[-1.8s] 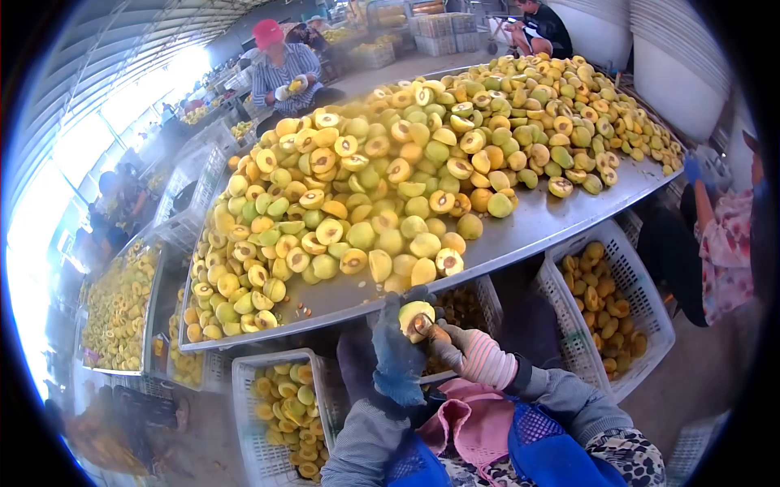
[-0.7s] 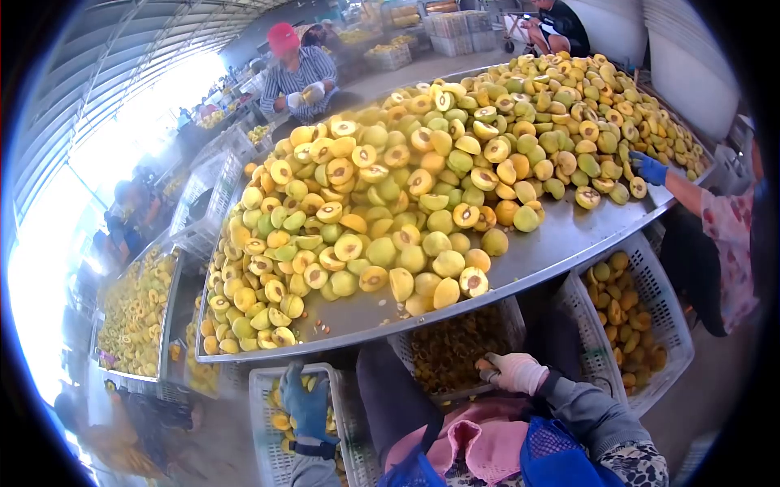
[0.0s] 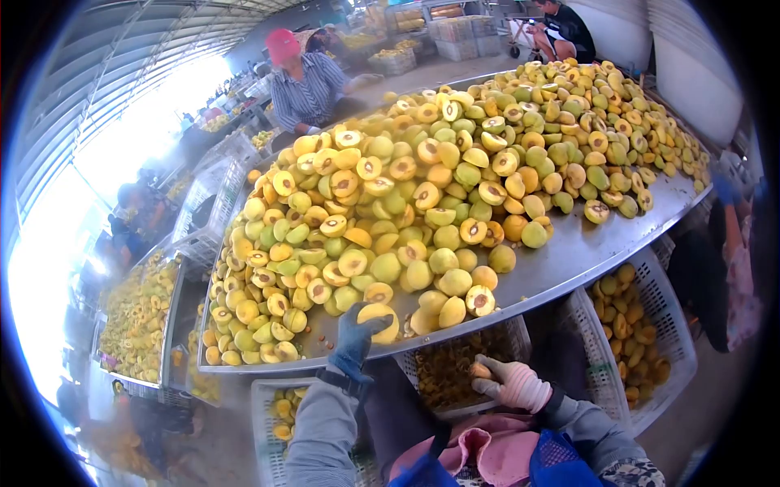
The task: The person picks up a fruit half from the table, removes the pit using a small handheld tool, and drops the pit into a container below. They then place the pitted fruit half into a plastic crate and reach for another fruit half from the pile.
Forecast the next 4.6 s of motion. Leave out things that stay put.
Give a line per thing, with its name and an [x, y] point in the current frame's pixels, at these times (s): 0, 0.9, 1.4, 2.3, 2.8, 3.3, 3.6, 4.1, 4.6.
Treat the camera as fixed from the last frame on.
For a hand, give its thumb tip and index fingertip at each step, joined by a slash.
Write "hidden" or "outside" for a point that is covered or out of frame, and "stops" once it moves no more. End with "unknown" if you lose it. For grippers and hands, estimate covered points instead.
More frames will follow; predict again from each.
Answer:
wooden-handled pitting tool: [480, 370] [474, 382] [478, 385] [480, 383] [488, 406] [491, 399] [481, 411] [483, 393] [476, 368]
yellow peach half: [379, 323] [452, 384] [464, 386] [465, 387] [488, 391] [487, 387] [474, 401] [316, 425] hidden
left hand: [385, 319]/[382, 309] [466, 375]/[441, 355] [470, 373]/[456, 354] [472, 373]/[453, 348] [469, 381]/[466, 365] [481, 365]/[487, 347] [474, 375]/[486, 367] [311, 417]/[311, 411] [330, 402]/[320, 385]
right hand: [475, 387]/[477, 358] [476, 398]/[488, 377] [478, 399]/[483, 387] [482, 397]/[497, 374] [482, 420]/[476, 405] [491, 410]/[486, 415] [476, 415]/[467, 409] [485, 407]/[486, 390] [482, 391]/[474, 375]

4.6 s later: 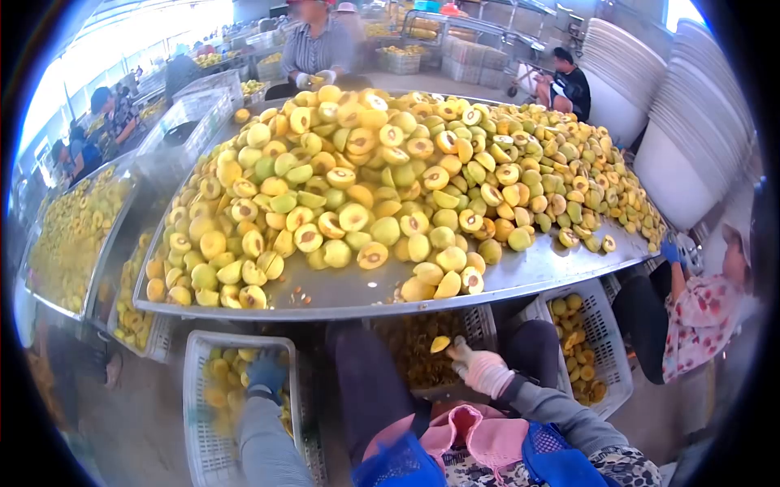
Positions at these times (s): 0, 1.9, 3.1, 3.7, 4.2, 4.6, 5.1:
wooden-handled pitting tool: [453, 348] [500, 316] [484, 326] [483, 343] [456, 364] [472, 343] [502, 311]
yellow peach half: [417, 290] [417, 290] [469, 311] [491, 320] hidden hidden hidden
left hand: [285, 367]/[275, 348] [330, 350]/[313, 335] [490, 307]/[473, 292] [488, 285]/[506, 297] [288, 346]/[272, 339] [464, 289]/[449, 272] [449, 266]/[454, 265]
right hand: [458, 371]/[449, 355] [502, 330]/[504, 305] [489, 338]/[486, 317] [490, 354]/[469, 355] [461, 373]/[461, 365] [477, 356]/[474, 341] [507, 325]/[500, 301]

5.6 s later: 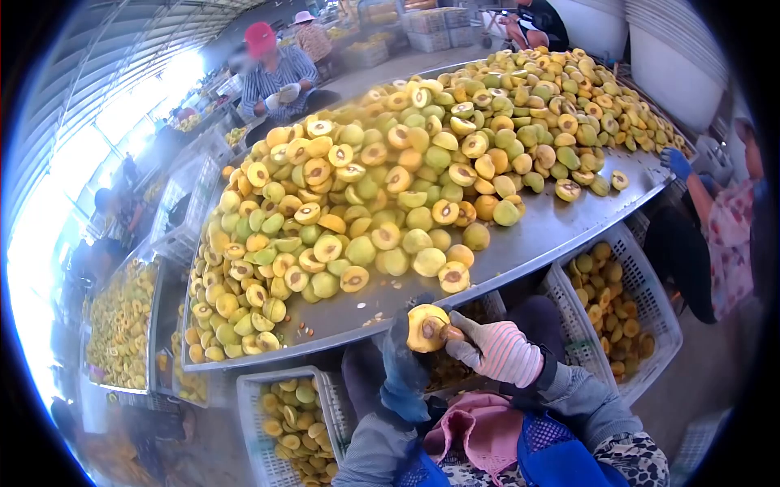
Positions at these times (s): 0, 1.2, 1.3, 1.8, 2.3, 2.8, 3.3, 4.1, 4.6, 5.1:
wooden-handled pitting tool: [448, 331] [453, 352] [456, 365] [440, 384] [457, 361] [478, 325] [473, 316] [471, 346] [472, 363] [493, 320]
yellow peach half: [427, 328] [438, 346] [442, 352] [429, 361] hidden hidden hidden hidden hidden hidden
yellow peach half: [429, 262] [429, 262] [429, 262] [429, 262] [429, 262] [421, 261] [450, 309] [476, 328] hidden hidden
left hand: [403, 316]/[426, 303] [433, 335]/[428, 319] [423, 328]/[440, 317] [401, 335]/[432, 330] [372, 321]/[361, 294] [425, 261]/[419, 249] [460, 307]/[451, 288] [470, 308]/[484, 306] [330, 367]/[310, 356] [455, 276]/[444, 265]
right hand: [450, 344]/[455, 319] [451, 368]/[462, 351] [454, 378]/[452, 374] [441, 390]/[441, 400] [455, 366]/[467, 364] [477, 337]/[472, 318] [472, 327]/[471, 307] [472, 353]/[460, 363] [478, 374]/[481, 361] [494, 332]/[493, 315]

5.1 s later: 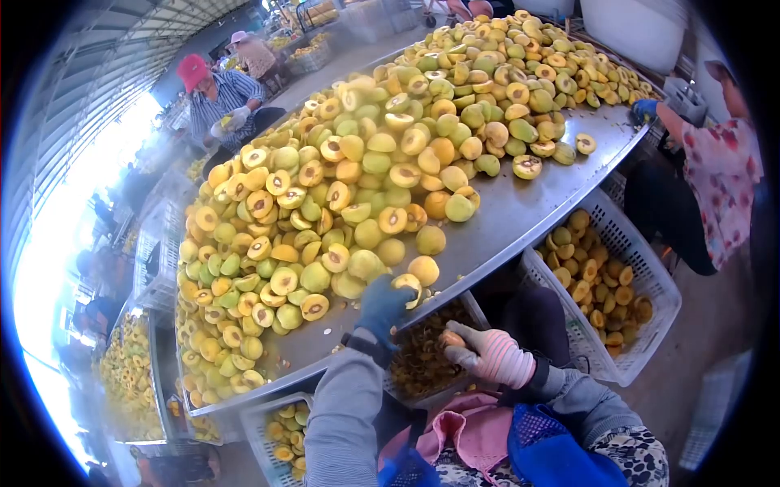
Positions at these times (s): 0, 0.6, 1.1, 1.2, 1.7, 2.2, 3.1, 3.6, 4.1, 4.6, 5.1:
wooden-handled pitting tool: [450, 338] [433, 340] [432, 363] [421, 380] [433, 375] [463, 323] [440, 362] [426, 380] [433, 356] [418, 345] [432, 358]
yellow peach half: [406, 291] [408, 339] [418, 348] [419, 369] hidden hidden hidden hidden hidden hidden hidden
orange-yellow peach half: [423, 270] [423, 270] [423, 270] [423, 270] [423, 270] [414, 274] [425, 349] [321, 409] hidden hidden hidden
yellow-green peach half: [366, 264] [366, 264] [366, 264] [366, 264] [366, 264] [366, 264] [366, 264] [366, 264] [365, 265] [371, 328] [402, 354]
left hand: [410, 290]/[399, 279] [421, 329]/[403, 308] [392, 319]/[423, 317] [392, 335]/[434, 334] [319, 376]/[287, 370] [424, 262]/[417, 257] [414, 327]/[426, 318] [308, 396]/[310, 389] [367, 290]/[347, 255] [383, 327]/[370, 300] [398, 345]/[405, 320]
right hand: [450, 353]/[451, 331] [436, 358]/[437, 334] [428, 375]/[425, 383] [425, 385]/[420, 402] [435, 386]/[440, 375] [466, 338]/[455, 313] [436, 375]/[429, 383] [432, 395]/[430, 394] [432, 366]/[437, 353] [424, 363]/[421, 331] [433, 375]/[434, 345]

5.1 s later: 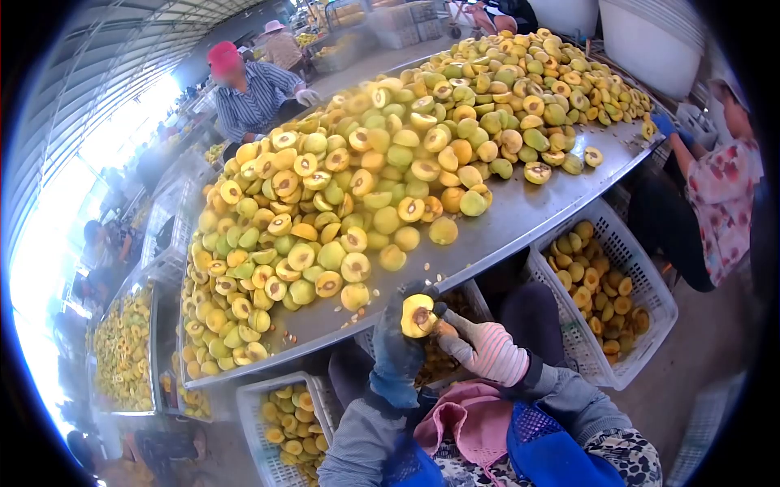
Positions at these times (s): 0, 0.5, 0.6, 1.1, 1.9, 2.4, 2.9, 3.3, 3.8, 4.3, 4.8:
wooden-handled pitting tool: [442, 328] [443, 332] [447, 333] [449, 347] [409, 374] [436, 340] [418, 329] [422, 336] [415, 353] [428, 355] [425, 332]
yellow-green peach half: [418, 315] [424, 331] [428, 334] [434, 344] [369, 352] hidden hidden hidden hidden hidden hidden
yellow peach half: [355, 296] [355, 296] [355, 296] [355, 296] [355, 296] [357, 289] [372, 313] [401, 326] [413, 337] [294, 398] hidden
left hand: [416, 304]/[422, 285] [436, 318]/[431, 304] [439, 320]/[437, 309] [433, 317]/[442, 322] [325, 328]/[364, 324] [372, 294]/[346, 287] [382, 311]/[369, 287] [403, 315]/[396, 299] [398, 313]/[422, 311] [281, 387]/[281, 377] [347, 287]/[329, 272]
right hand: [443, 342]/[445, 317] [446, 347]/[445, 325] [451, 348]/[450, 326] [454, 356]/[455, 344] [418, 377]/[414, 397] [440, 349]/[442, 333] [424, 346]/[422, 317] [425, 347]/[429, 326] [420, 354]/[416, 378] [426, 361]/[433, 356] [425, 338]/[426, 326]

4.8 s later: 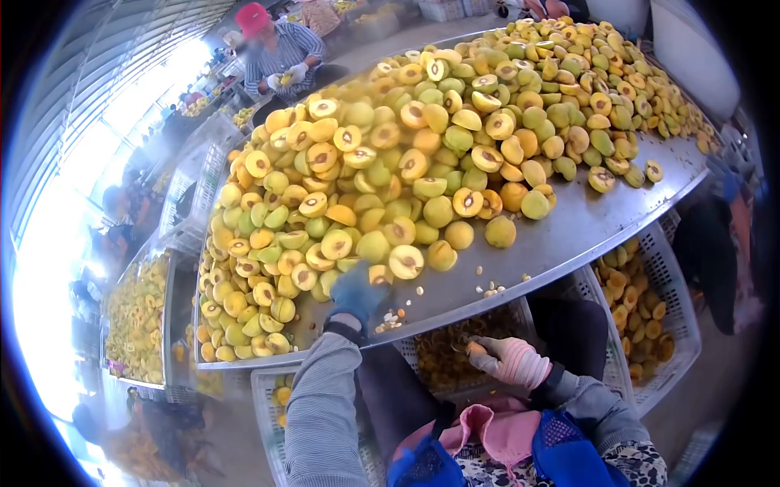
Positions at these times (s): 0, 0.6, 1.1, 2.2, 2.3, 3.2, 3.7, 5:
wooden-handled pitting tool: [473, 348] [471, 343] [487, 348] [443, 404] [466, 373] [491, 338] [486, 357] [489, 371]
yellow peach half: [377, 275] [442, 327] [467, 354] [354, 388] hidden hidden hidden hidden
yellow peach half: [406, 261] [406, 261] [406, 261] [406, 261] [406, 261] [421, 290] [458, 357] [478, 380]
left hand: [389, 286]/[368, 266] [437, 322]/[435, 301] [479, 343]/[458, 315] [347, 379]/[346, 363] [305, 393]/[290, 381] [428, 279]/[424, 269] [452, 335]/[470, 330] [490, 370]/[478, 345]
right hand: [473, 357]/[473, 341] [470, 363]/[470, 323] [486, 370]/[495, 327] [447, 414]/[447, 408] [468, 389]/[468, 377] [492, 356]/[492, 324] [475, 376]/[478, 336] [487, 390]/[490, 367]

